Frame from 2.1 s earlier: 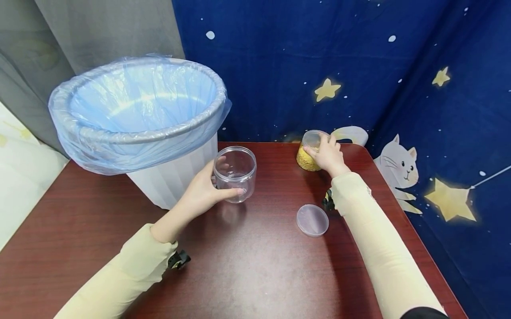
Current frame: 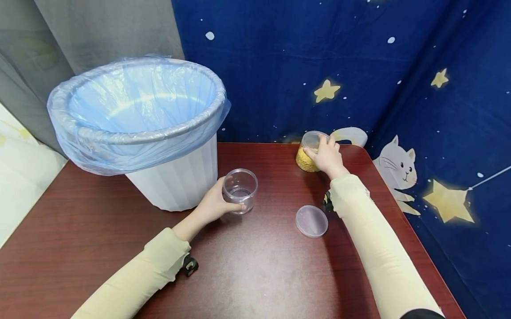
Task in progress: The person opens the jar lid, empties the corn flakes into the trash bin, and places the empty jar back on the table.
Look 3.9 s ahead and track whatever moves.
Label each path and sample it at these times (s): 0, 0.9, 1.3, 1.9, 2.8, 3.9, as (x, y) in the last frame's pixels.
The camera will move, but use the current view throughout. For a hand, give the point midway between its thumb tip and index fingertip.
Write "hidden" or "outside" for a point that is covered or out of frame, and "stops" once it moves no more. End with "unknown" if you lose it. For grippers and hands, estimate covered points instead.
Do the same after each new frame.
clear jar of corn flakes: hidden (309, 155) (309, 155) (309, 156) (301, 153) (286, 163)
larger translucent round jar lid: hidden (314, 140) (315, 140) (316, 141) (309, 138) (292, 149)

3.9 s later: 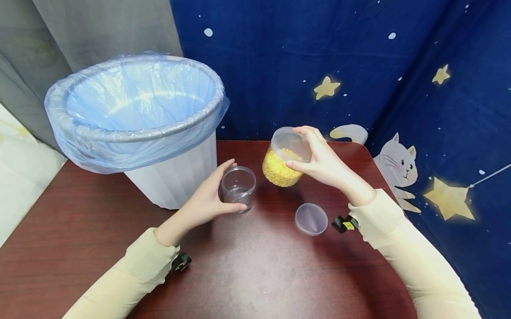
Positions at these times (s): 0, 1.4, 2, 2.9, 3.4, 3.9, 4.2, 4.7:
clear jar of corn flakes: (285, 160) (262, 204) (262, 215) (260, 231) (259, 236) stops
larger translucent round jar lid: (291, 146) (266, 191) (265, 205) (262, 223) (261, 230) (261, 233) stops
left hand: (235, 184) (256, 203) (255, 215) (254, 232) (253, 238) stops
right hand: (286, 147) (261, 198) (257, 210) (253, 230) (252, 236) stops

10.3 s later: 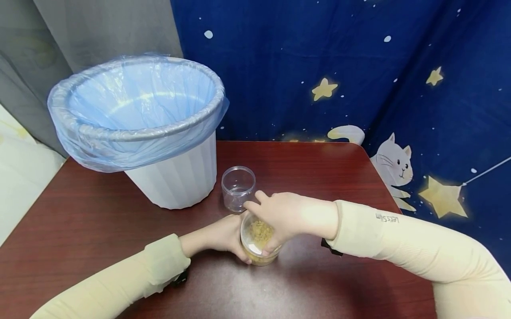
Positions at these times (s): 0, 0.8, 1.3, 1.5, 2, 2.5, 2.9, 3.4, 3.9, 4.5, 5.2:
right hand: (250, 232) (253, 241) (255, 242) (255, 244) (248, 235) (253, 239) (252, 241) (255, 243) (248, 238) (252, 237) (253, 240)

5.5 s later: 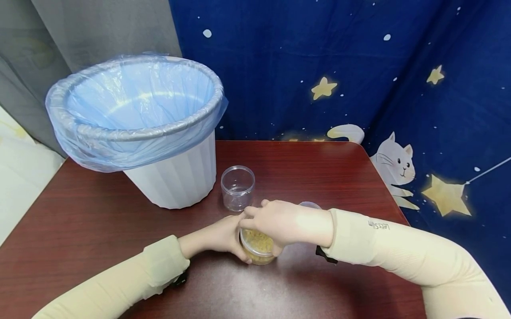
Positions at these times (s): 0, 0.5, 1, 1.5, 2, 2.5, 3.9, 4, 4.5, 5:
clear jar of corn flakes: (259, 241) (260, 242) (259, 239) (259, 239) (259, 240) (260, 241) (262, 236) (262, 236) (260, 235) (253, 229)
larger translucent round jar lid: (260, 234) (261, 235) (260, 233) (260, 233) (260, 232) (261, 232) (287, 216) (291, 215) (303, 213) (315, 209)
left hand: (251, 240) (252, 241) (251, 241) (250, 240) (251, 240) (251, 241) (253, 239) (252, 239) (252, 237) (244, 231)
right hand: (253, 241) (254, 242) (249, 235) (252, 237) (253, 239) (255, 238) (280, 217) (284, 216) (298, 213) (310, 210)

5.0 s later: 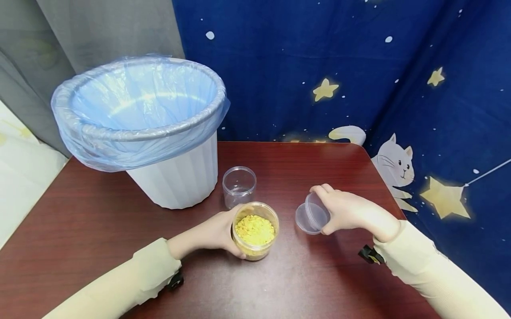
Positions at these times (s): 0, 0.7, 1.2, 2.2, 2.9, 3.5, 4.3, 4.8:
clear jar of corn flakes: (255, 231) (237, 224) (219, 218) (180, 207) (155, 198) (142, 191) (126, 187) (110, 184)
larger translucent round jar lid: (318, 211) (334, 210) (341, 212) (344, 216) stops
left hand: (246, 233) (230, 226) (211, 220) (172, 209) (146, 202) (135, 195) (121, 194) (103, 190)
right hand: (313, 212) (328, 210) (334, 211) (336, 216) (334, 217) (329, 205) (294, 159) (281, 145)

